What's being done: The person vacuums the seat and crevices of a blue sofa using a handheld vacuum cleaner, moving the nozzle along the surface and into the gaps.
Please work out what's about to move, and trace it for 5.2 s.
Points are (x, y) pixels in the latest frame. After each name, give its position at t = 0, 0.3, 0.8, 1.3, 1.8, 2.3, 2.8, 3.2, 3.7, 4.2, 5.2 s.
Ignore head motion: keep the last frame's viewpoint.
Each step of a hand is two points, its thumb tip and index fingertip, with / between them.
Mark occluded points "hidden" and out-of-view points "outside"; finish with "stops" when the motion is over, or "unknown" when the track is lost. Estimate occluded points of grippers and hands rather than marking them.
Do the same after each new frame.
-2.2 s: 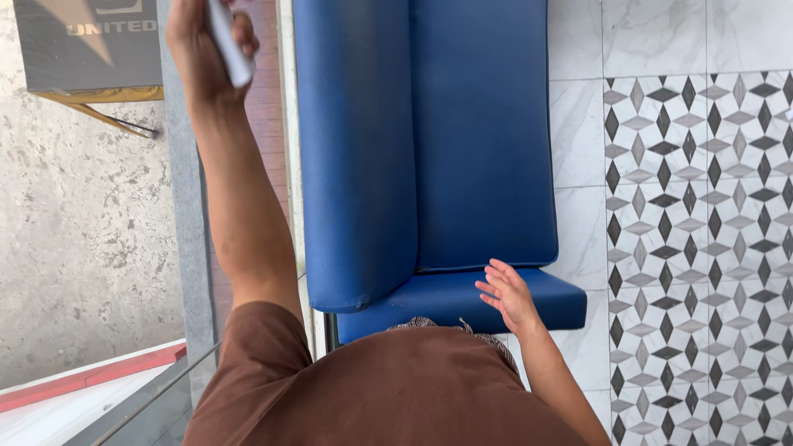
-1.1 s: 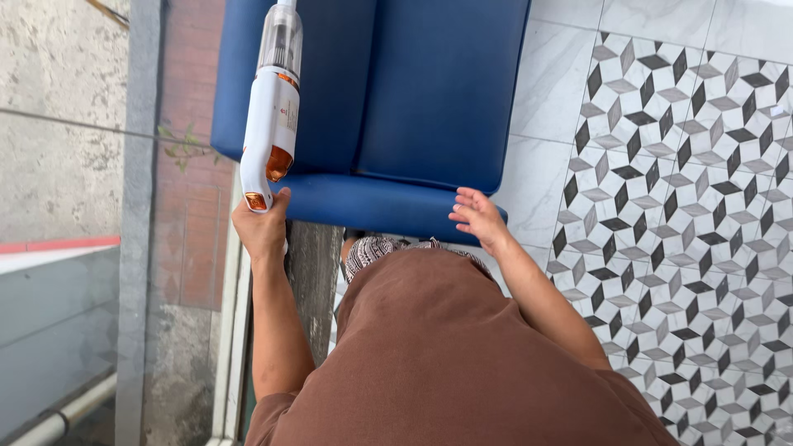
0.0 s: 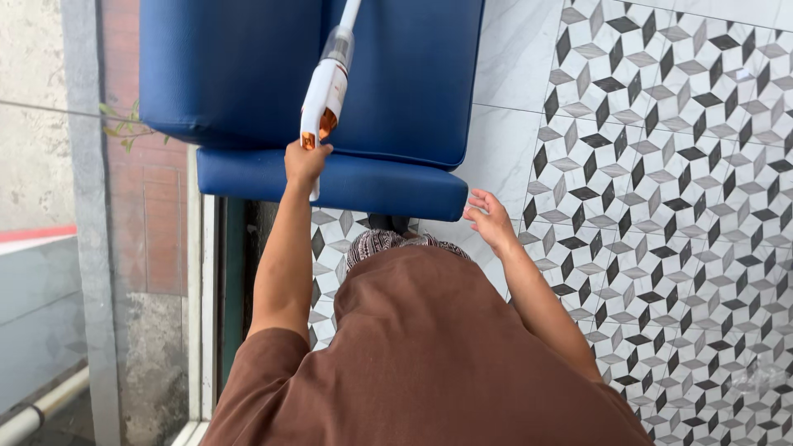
white handheld vacuum cleaner: (330, 77) (343, 86) (374, 213) (447, 178) (458, 197) (449, 119) outside outside outside outside outside
left hand: (329, 148)/(322, 150) (349, 162)/(343, 166) (381, 285)/(376, 286) (470, 246)/(460, 247) (479, 261)/(473, 266) (473, 179)/(465, 189) outside outside outside outside outside
right hand: (469, 208)/(475, 191) (464, 236)/(469, 223) (549, 222)/(552, 211) (588, 240)/(589, 229) (613, 221)/(612, 210) (610, 179)/(608, 170) (643, 74)/(642, 69) (648, 24)/(644, 24) outside outside outside

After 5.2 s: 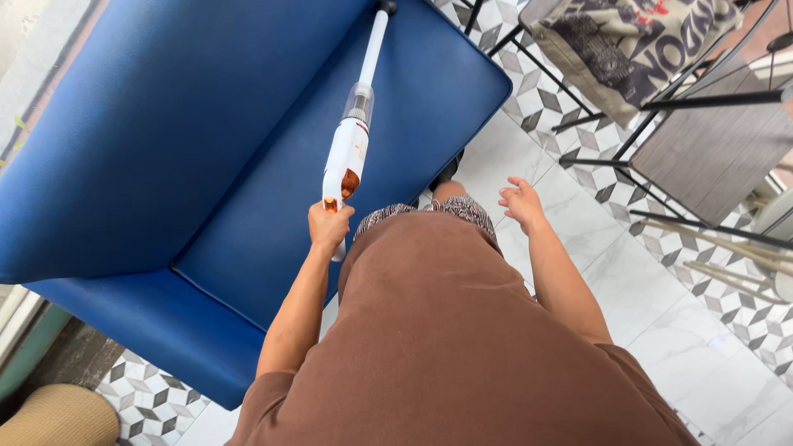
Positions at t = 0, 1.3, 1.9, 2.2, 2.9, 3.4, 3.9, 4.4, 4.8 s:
white handheld vacuum cleaner: (351, 136) (366, 112) (374, 124) (347, 174) (360, 166) (391, 84) (453, 140) (459, 146) (455, 131)
left hand: (350, 204)/(347, 207) (348, 176)/(346, 179) (365, 185)/(362, 186) (341, 233)/(335, 237) (359, 238)/(354, 240) (391, 152)/(386, 158) (483, 204)/(473, 211) (493, 206)/(485, 212) (494, 188)/(488, 196)
right hand: (503, 191)/(510, 180) (496, 258)/(504, 249) (501, 260)/(511, 251) (502, 259)/(510, 251) (506, 218)/(511, 207) (549, 158)/(550, 146) (595, 66)/(589, 54) (572, 73)/(562, 61) (556, 79)/(544, 67)

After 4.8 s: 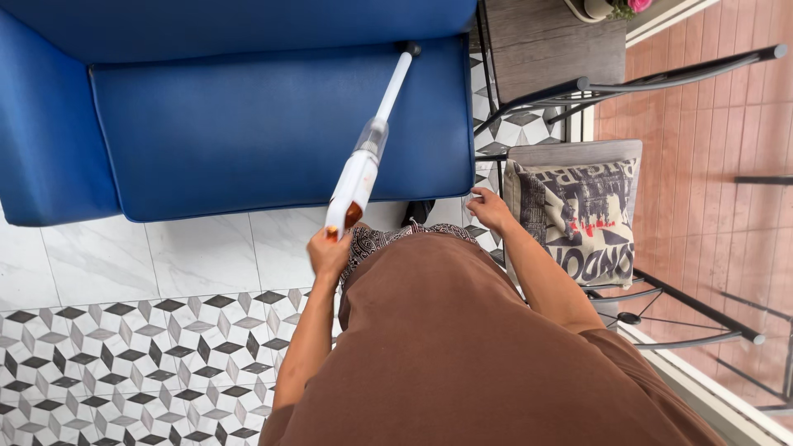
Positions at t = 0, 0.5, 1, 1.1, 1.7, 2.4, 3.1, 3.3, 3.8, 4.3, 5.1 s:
white handheld vacuum cleaner: (361, 167) (344, 153) (414, 125) (424, 128) (438, 133) (471, 171) (403, 130) (398, 140) (430, 122) (392, 91) (354, 80)
left hand: (349, 232)/(342, 235) (350, 213)/(345, 216) (432, 187)/(424, 162) (417, 184)/(412, 164) (317, 229)/(310, 224) (293, 210)/(286, 207) (281, 196)/(274, 192) (284, 201)/(276, 198) (334, 217)/(325, 215) (371, 256)/(364, 257) (363, 265)/(357, 267)
right hand: (469, 204)/(472, 190) (434, 201)/(434, 182) (433, 195)/(434, 176) (448, 199)/(453, 186) (488, 190)/(495, 189) (519, 223)/(528, 227) (429, 159)/(449, 156) (424, 179)/(440, 170) (472, 166)/(474, 146) (437, 123)/(431, 109) (400, 101)/(393, 88)

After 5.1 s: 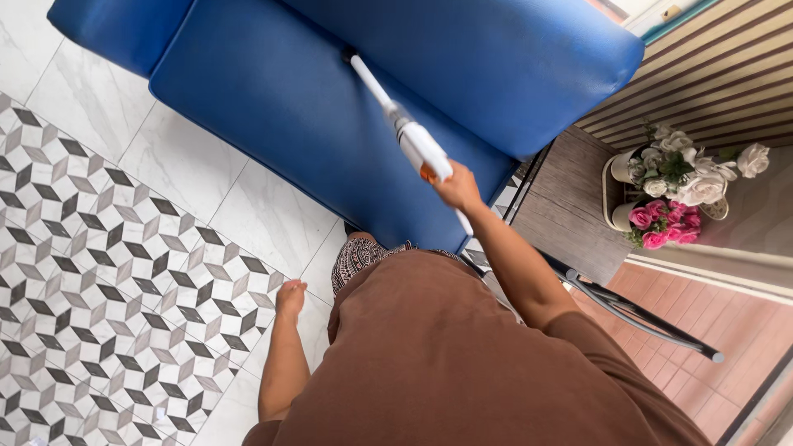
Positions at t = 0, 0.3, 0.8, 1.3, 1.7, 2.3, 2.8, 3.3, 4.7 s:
white handheld vacuum cleaner: (414, 139) (431, 162) (404, 134) (418, 180) (357, 124) (298, 97) (292, 103) (260, 64) (258, 94)
left hand: (309, 277)/(304, 274) (301, 280)/(295, 277) (304, 268)/(299, 265) (306, 301)/(301, 299) (271, 273)/(267, 272) (178, 230)/(177, 230) (173, 231)/(173, 231) (164, 229)/(164, 230) (157, 241)/(158, 243)
right hand: (435, 181)/(438, 166) (460, 214)/(459, 199) (428, 177)/(429, 162) (444, 233)/(447, 222) (371, 171)/(376, 168) (314, 141)/(320, 139) (314, 159)/(317, 153) (282, 106)/(286, 99) (283, 146)/(289, 139)

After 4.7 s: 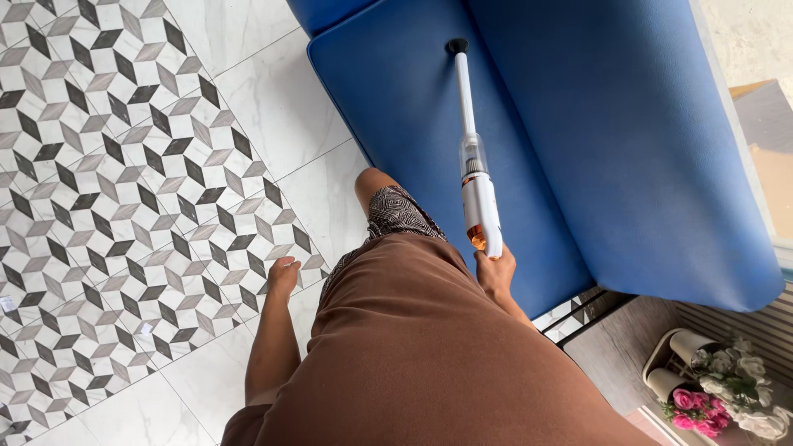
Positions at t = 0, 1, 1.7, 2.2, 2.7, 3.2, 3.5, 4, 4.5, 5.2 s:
white handheld vacuum cleaner: (477, 190) (458, 77) (408, 7) (440, 100) (422, 37) (442, 87) (441, 116) (440, 50) (462, 169) (450, 97)
left hand: (302, 258)/(295, 254) (274, 168)/(267, 164) (261, 130)/(257, 128) (241, 87)/(238, 82) (247, 108)/(245, 105) (247, 106)/(244, 104) (267, 97)/(264, 93) (256, 102)/(251, 98) (299, 70)/(296, 64) (270, 80)/(268, 76)
right hand: (480, 251)/(484, 243) (455, 137)/(462, 136) (396, 68)/(401, 68) (428, 163)/(435, 162) (402, 87)/(409, 84) (431, 151)/(437, 147) (430, 179)/(441, 170) (428, 105)/(433, 102) (453, 234)/(459, 234) (426, 152)/(431, 154)

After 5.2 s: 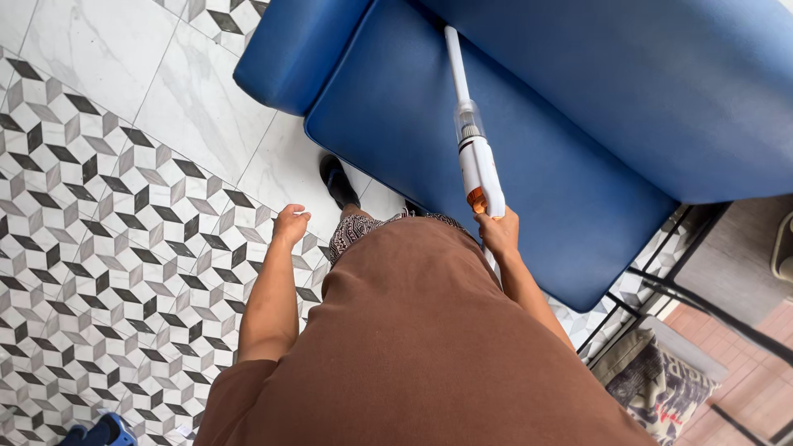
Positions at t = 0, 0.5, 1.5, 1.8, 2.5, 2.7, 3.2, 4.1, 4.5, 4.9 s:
white handheld vacuum cleaner: (475, 154) (491, 152) (450, 125) (460, 134) (452, 152) (440, 147) (427, 163) (386, 172) (300, 199) (280, 192)
left hand: (310, 212)/(304, 206) (323, 221)/(317, 216) (325, 229)/(319, 224) (316, 235)/(309, 230) (337, 254)/(331, 251) (337, 254)/(330, 251) (341, 268)/(334, 265) (251, 232)/(247, 224) (131, 259)/(128, 253) (120, 264)/(121, 255)
right hand: (478, 215)/(482, 212) (507, 210)/(510, 205) (462, 177)/(466, 174) (478, 193)/(480, 187) (488, 210)/(487, 198) (473, 200)/(471, 187) (468, 213)/(461, 202) (435, 214)/(422, 216) (318, 253)/(312, 250) (293, 240)/(295, 241)

